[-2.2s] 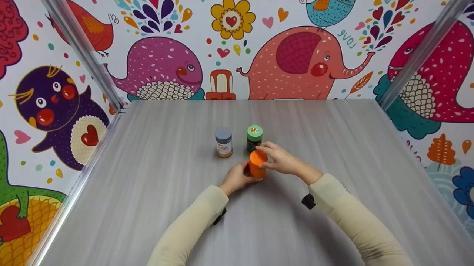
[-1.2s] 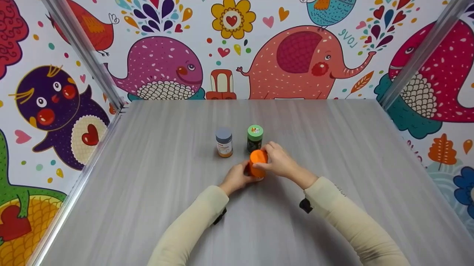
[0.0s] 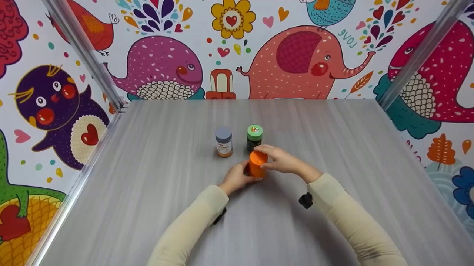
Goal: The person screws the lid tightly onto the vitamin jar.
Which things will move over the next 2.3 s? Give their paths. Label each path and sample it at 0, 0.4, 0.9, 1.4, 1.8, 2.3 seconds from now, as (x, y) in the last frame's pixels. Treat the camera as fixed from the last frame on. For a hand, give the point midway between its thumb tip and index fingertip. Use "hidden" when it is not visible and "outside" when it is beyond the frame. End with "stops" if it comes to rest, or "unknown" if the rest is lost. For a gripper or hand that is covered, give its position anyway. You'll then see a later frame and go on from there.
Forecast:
orange vitamin jar: (257, 168) (256, 168) (256, 169) (257, 169) (263, 166) (281, 150)
orange jar lid: (258, 157) (258, 157) (258, 158) (259, 158) (266, 154) (284, 139)
left hand: (257, 173) (257, 173) (257, 173) (256, 173) (254, 174) (239, 172)
right hand: (257, 161) (255, 162) (255, 162) (256, 162) (262, 158) (281, 143)

